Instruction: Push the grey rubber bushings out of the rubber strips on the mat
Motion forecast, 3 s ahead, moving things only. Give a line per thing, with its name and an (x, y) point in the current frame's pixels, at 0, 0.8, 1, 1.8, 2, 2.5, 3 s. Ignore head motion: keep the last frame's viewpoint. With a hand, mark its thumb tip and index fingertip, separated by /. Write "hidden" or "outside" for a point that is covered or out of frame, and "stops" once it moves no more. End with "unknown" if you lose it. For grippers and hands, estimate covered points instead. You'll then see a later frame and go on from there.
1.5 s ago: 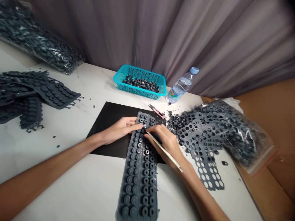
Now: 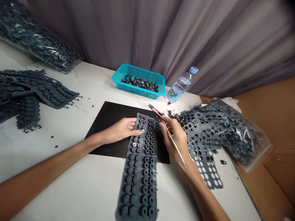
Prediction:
thin pale wooden stick: (174, 143) (163, 151) (161, 153) (163, 151) (163, 151) (160, 153) (157, 152)
right hand: (160, 124)/(161, 119) (146, 136)/(146, 130) (146, 134)/(144, 128) (146, 135)/(148, 131) (146, 136)/(147, 132) (145, 135)/(145, 127) (149, 129)/(148, 123)

